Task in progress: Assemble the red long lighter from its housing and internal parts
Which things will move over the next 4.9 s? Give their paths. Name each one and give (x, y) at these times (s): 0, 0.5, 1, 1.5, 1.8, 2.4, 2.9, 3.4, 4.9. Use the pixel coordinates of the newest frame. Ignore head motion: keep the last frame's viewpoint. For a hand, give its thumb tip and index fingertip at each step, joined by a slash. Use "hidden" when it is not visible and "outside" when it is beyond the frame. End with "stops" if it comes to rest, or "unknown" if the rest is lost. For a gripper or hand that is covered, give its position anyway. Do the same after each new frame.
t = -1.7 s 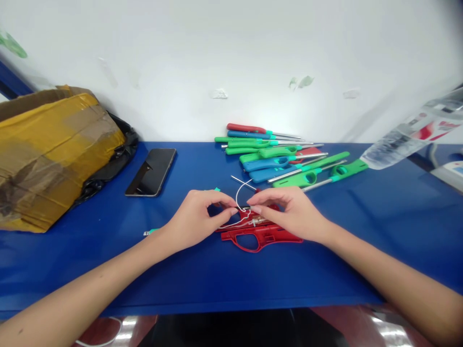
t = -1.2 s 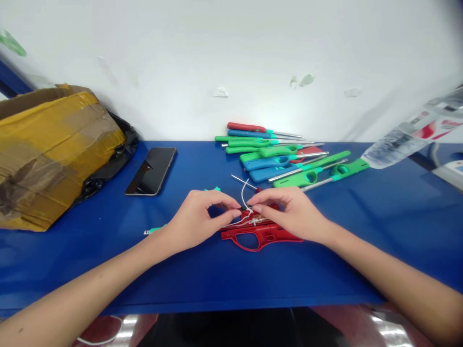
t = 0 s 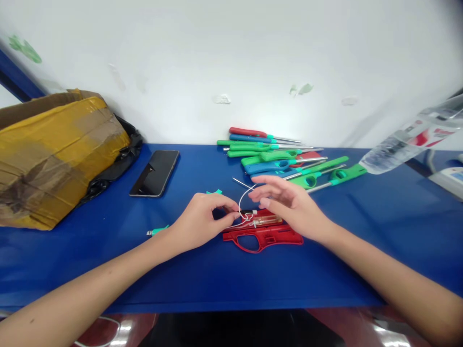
black igniter with white wires: (247, 212) (246, 213) (247, 212) (245, 215) (246, 217) (245, 219) (246, 222) (245, 221) (246, 213)
translucent fuel tank with valve: (268, 220) (268, 220) (268, 220) (268, 220) (268, 220) (268, 220) (272, 227) (272, 227) (258, 216)
left hand: (237, 213)/(240, 215) (235, 214)/(240, 215) (237, 214)/(244, 215) (238, 225)/(242, 220) (239, 226)/(236, 215) (234, 214)/(238, 216) (235, 215)/(237, 217) (235, 214)/(237, 217) (233, 220)/(247, 199)
right hand: (260, 201)/(252, 184) (262, 198)/(264, 200) (257, 215)/(251, 213) (257, 213)/(248, 218) (258, 216)/(250, 219) (257, 217)/(252, 222) (263, 233)/(253, 229) (264, 234)/(253, 226) (263, 218)/(256, 217)

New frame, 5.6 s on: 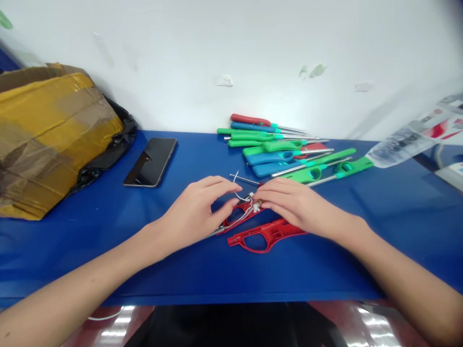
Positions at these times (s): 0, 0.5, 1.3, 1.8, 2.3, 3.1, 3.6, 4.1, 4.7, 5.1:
metal nozzle tube with teal tip: (215, 232) (192, 257) (198, 265) (199, 266) (193, 263) (187, 255) (187, 256) (183, 253) (182, 253) (179, 256)
black igniter with white wires: (247, 197) (248, 195) (250, 194) (248, 193) (233, 191) (241, 197) (242, 197) (240, 198) stops
translucent fuel tank with valve: (260, 203) (260, 203) (261, 203) (261, 203) (259, 201) (263, 209) (269, 209) (261, 206) stops
left hand: (235, 200)/(242, 193) (236, 201)/(246, 194) (235, 202)/(248, 194) (236, 200)/(246, 194) (236, 196)/(228, 176) (233, 194)/(238, 179) (232, 193)/(238, 176) stops
right hand: (267, 205)/(252, 202) (265, 206)/(252, 200) (264, 204)/(252, 198) (263, 206)/(251, 197) (261, 206)/(251, 199) (265, 203)/(253, 204) (266, 216)/(264, 213) (263, 210)/(255, 211) (262, 208)/(254, 210) (262, 211)/(250, 207)

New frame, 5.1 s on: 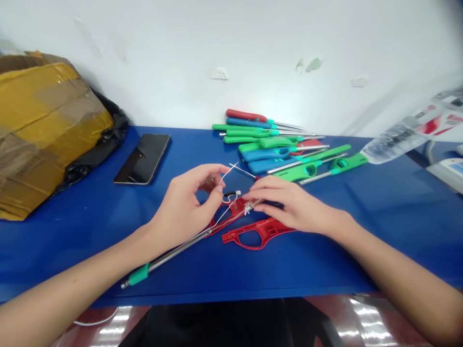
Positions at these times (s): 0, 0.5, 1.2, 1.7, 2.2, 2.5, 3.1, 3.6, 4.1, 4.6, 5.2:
metal nozzle tube with teal tip: (171, 255) (175, 260) (175, 261) (170, 266) (147, 283) (146, 284) (151, 280) (151, 279) (151, 280) (151, 279) (169, 264)
translucent fuel tank with valve: (255, 203) (251, 205) (250, 206) (249, 205) (247, 208) (246, 209) stops
left hand: (222, 188)/(230, 174) (224, 187)/(231, 181) (217, 190)/(228, 194) (235, 214)/(242, 213) (237, 213)/(242, 218) (236, 212)/(239, 220) (236, 212)/(238, 217) (236, 214)/(238, 215) (237, 214)/(238, 215) (237, 215)/(237, 216) (231, 196)/(224, 206)

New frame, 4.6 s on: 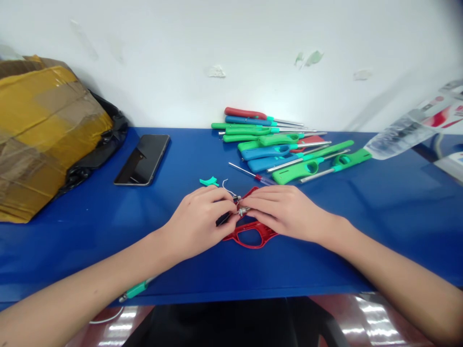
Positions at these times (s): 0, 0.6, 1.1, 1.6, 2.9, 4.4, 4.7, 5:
red lighter housing half: (242, 205) (242, 205) (242, 205) (237, 208) (237, 190) (241, 190) (241, 191) (237, 191)
metal nozzle tube with teal tip: (152, 280) (169, 265) (168, 266) (168, 238) (173, 194) (177, 192) (177, 193) (171, 191)
black igniter with white wires: (235, 198) (232, 198) (228, 201) (223, 188) (229, 219) stops
translucent fuel tank with valve: (246, 209) (245, 211) (246, 209) (252, 203) (250, 195) stops
left hand: (236, 214)/(237, 215) (230, 196)/(223, 205) (226, 188)/(221, 184) (220, 171)/(222, 173) (236, 200)/(238, 204) (240, 199)/(241, 199) (240, 197)/(240, 198) (234, 196)/(236, 197)
right hand: (252, 212)/(241, 208) (250, 213)/(241, 209) (248, 213)/(239, 207) (251, 206)/(247, 202) (252, 198)/(244, 193) stops

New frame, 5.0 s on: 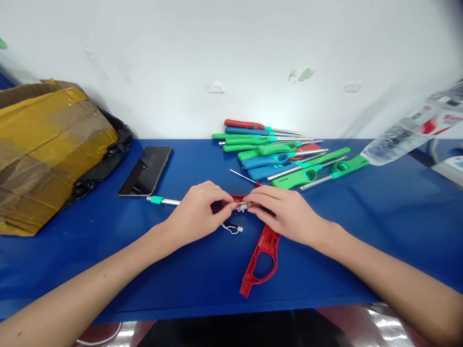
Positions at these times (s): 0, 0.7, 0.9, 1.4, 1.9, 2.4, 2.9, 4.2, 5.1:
black igniter with white wires: (233, 227) (235, 229) (234, 229) (230, 231) (227, 232) (227, 235) (226, 238) (231, 236) (228, 241)
left hand: (235, 205)/(238, 206) (237, 205)/(239, 209) (235, 205)/(239, 209) (234, 206)/(237, 213) (230, 207)/(234, 214) (229, 209)/(230, 216) (224, 212)/(224, 219) (226, 209)/(228, 214) (225, 211)/(228, 218)

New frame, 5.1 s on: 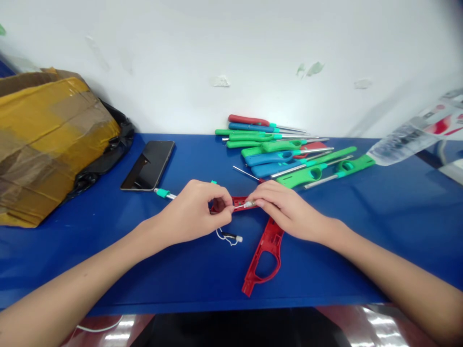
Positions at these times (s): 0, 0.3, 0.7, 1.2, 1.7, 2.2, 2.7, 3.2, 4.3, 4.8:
black igniter with white wires: (231, 237) (231, 239) (230, 242) (232, 245) (231, 241) (231, 239) (219, 229) (230, 227) (234, 236) (234, 238)
left hand: (228, 207)/(231, 214) (230, 212)/(232, 219) (232, 215)/(232, 221) (229, 217)/(230, 223) (228, 214)/(226, 220) (224, 213)/(221, 218) (212, 205)/(210, 212) (227, 203)/(230, 206) (232, 210)/(237, 215) (231, 211)/(236, 215)

